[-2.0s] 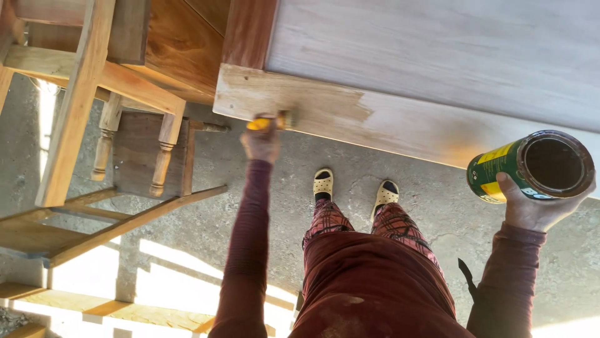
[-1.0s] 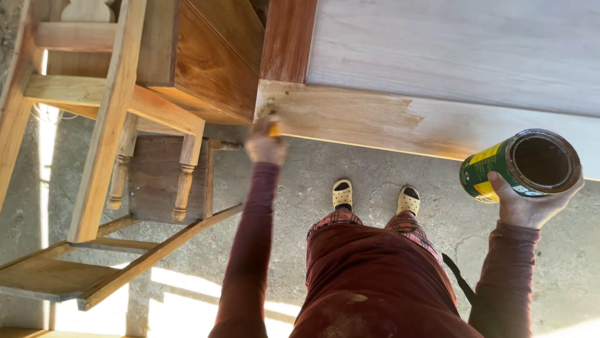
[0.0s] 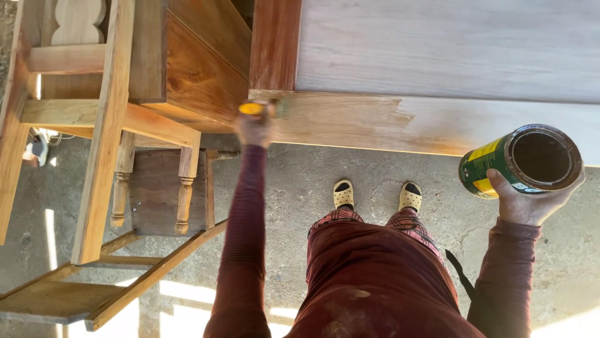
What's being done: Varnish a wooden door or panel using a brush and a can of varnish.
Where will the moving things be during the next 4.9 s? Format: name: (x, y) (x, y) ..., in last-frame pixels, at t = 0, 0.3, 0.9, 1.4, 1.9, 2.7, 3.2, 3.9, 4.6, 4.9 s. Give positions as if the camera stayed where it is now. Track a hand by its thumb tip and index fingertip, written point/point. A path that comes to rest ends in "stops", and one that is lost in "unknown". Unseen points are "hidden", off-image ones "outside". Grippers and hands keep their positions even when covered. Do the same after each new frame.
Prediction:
yellow-handled paintbrush: (263, 109) (227, 84) (230, 112) (236, 119) (348, 136) (311, 155) (264, 137) (276, 134) (301, 116) (439, 138)
green and yellow varnish can: (520, 162) (525, 165) (532, 170) (527, 158) (548, 172) (536, 161) (535, 172) (533, 170) (542, 149) (565, 113)
left hand: (268, 105)/(262, 100) (232, 75)/(230, 78) (231, 100)/(223, 108) (238, 112)/(231, 114) (353, 142)/(347, 118) (309, 153)/(311, 153) (270, 147)/(267, 136) (278, 137)/(277, 130) (313, 118)/(309, 116) (440, 150)/(444, 138)
right hand: (488, 173)/(563, 153) (490, 175)/(567, 157) (499, 177)/(573, 161) (491, 168)/(568, 149) (514, 180)/(590, 165) (503, 173)/(576, 153) (500, 181)/(579, 165) (499, 181)/(576, 166) (509, 160)/(586, 138) (536, 127)/outside

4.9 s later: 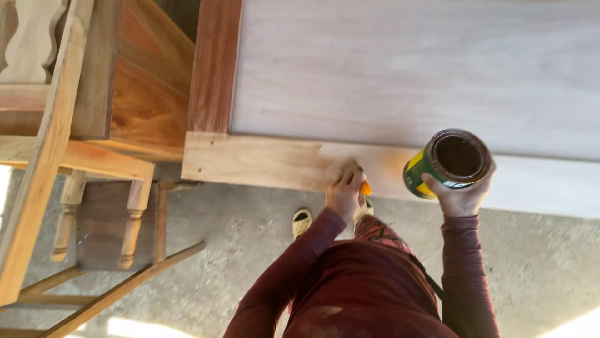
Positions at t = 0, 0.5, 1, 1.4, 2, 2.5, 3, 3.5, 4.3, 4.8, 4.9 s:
yellow-handled paintbrush: (359, 179) (247, 159) (284, 160) (191, 120) (200, 121) (197, 143) (192, 85) (184, 118) (221, 127) (253, 136) (266, 145)
green and yellow varnish can: (446, 164) (488, 139) (458, 138) (429, 151) (406, 159) (406, 171) (404, 169) (408, 166) (411, 165) (461, 155) (478, 159)
left hand: (361, 190)/(363, 180) (250, 160)/(249, 157) (287, 158)/(284, 154) (192, 120)/(191, 115) (201, 122)/(202, 120) (199, 143)/(200, 142) (193, 84)/(193, 85) (184, 117)/(187, 117) (223, 127)/(220, 125) (260, 136)/(263, 127) (268, 145)/(266, 140)
right hand: (425, 176)/(479, 149) (464, 156)/(517, 118) (434, 156)/(485, 123) (408, 166)/(459, 138) (384, 171)/(436, 149) (382, 180)/(436, 161) (380, 180)/(437, 159) (384, 176)/(439, 158) (387, 173)/(445, 154) (437, 168)/(492, 141) (453, 172)/(509, 144)

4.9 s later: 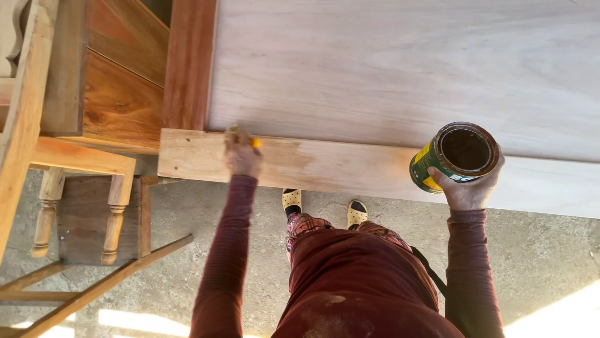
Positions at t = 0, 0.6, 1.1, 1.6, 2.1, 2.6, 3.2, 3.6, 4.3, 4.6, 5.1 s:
yellow-handled paintbrush: (246, 140) (312, 146) (383, 174) (283, 170) (290, 188) (338, 192) (247, 177) (216, 187) (248, 190) (148, 180) (291, 170)
green and yellow varnish can: (454, 158) (498, 166) (494, 171) (491, 176) (467, 171) (438, 171) (421, 174) (403, 172) (390, 174) stops
left hand: (248, 139)/(245, 134) (316, 143)/(311, 138) (378, 179)/(377, 169) (278, 177)/(268, 163) (291, 187)/(285, 183) (345, 203)/(342, 194) (254, 182)/(247, 178) (221, 179)/(217, 179) (250, 189)/(249, 184) (151, 177)/(146, 174) (296, 168)/(295, 168)
right hand: (429, 170)/(485, 143) (474, 179)/(531, 148) (469, 185)/(523, 152) (467, 192)/(516, 156) (444, 185)/(489, 149) (417, 185)/(462, 150) (399, 188)/(445, 155) (382, 188)/(426, 153) (371, 189)/(412, 153) stops

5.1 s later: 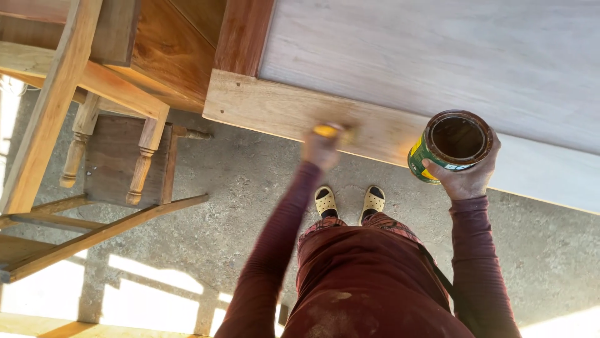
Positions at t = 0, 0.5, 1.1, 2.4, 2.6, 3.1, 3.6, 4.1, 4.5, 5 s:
yellow-handled paintbrush: (335, 131) (322, 121) (186, 93) (323, 82) (342, 70) (499, 78) (489, 85) (480, 70) (507, 53) (487, 51)
green and yellow varnish can: (450, 146) (461, 150) (465, 154) (453, 144) (448, 127) (469, 96) (484, 89) (481, 85) (472, 83) (459, 91)
left hand: (341, 130)/(339, 130) (328, 130)/(319, 103) (189, 90)/(185, 88) (327, 86)/(324, 80) (344, 66)/(342, 57) (506, 79)/(502, 70) (492, 93)/(493, 81) (493, 73)/(478, 69) (518, 43)/(509, 41) (494, 32)/(489, 36)
right hand: (424, 159)/(479, 127) (434, 164)/(489, 132) (436, 167)/(494, 137) (483, 141)/(467, 120) (422, 144)/(472, 103) (446, 124)/(493, 66) (467, 118)/(506, 57) (458, 115)/(502, 56) (452, 109)/(493, 54) (442, 114)/(486, 62)

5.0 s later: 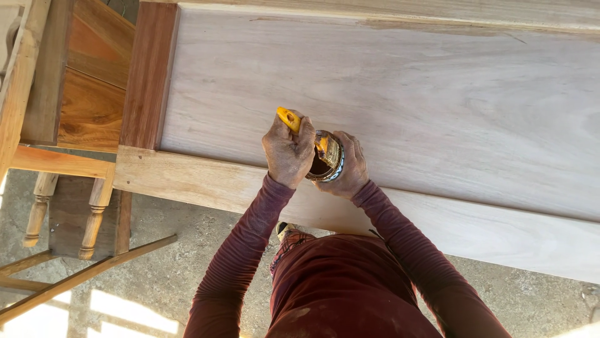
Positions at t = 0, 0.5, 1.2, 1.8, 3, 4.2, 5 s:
yellow-handled paintbrush: (307, 134) (293, 131) (263, 158) (189, 128) (216, 15) (203, 22) (200, 46)
green and yellow varnish can: (321, 157) (317, 157) (322, 148) (316, 137) (355, 201) (347, 185) (352, 172)
left hand: (310, 118)/(306, 122) (286, 116)/(285, 117) (250, 144)/(250, 146) (179, 120)/(175, 118) (214, 20)/(217, 16) (205, 45)/(203, 16) (202, 58)/(200, 53)
right hand: (314, 176)/(336, 132) (313, 175)/(335, 130) (311, 173)/(335, 123) (299, 159)/(331, 114) (336, 206)/(386, 199) (328, 191)/(377, 183) (332, 183)/(376, 169)

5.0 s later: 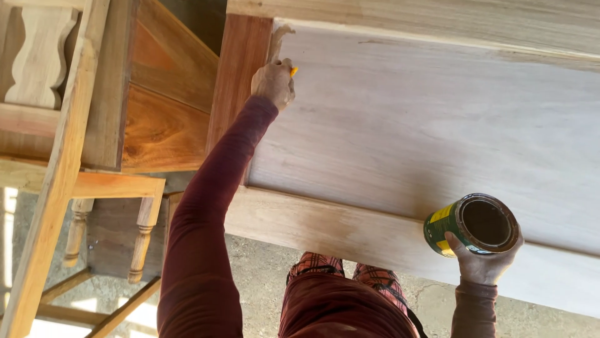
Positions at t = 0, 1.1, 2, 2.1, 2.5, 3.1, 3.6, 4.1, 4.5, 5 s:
yellow-handled paintbrush: (289, 70) (264, 152) (268, 153) (269, 158) (263, 151) (377, 175) (256, 171) (343, 188) (311, 175) (295, 172)
green and yellow varnish can: (471, 225) (496, 234) (493, 231) (493, 227) (495, 226) (513, 231) (532, 235) (540, 230) (578, 234) (569, 209)
left hand: (289, 84)/(287, 78) (265, 162)/(261, 158) (264, 157)/(263, 155) (262, 169)/(264, 164) (262, 162)/(262, 151) (388, 177)/(379, 172) (263, 166)/(254, 159) (353, 192)/(347, 190) (307, 185)/(311, 173) (294, 172)/(289, 172)
right hand: (448, 236)/(502, 224) (475, 244)/(531, 230) (468, 241)/(524, 222) (470, 238)/(527, 220) (470, 237)/(528, 218) (489, 244)/(549, 224) (508, 247)/(572, 231) (518, 242)/(578, 222) (554, 249)/outside (548, 222)/outside

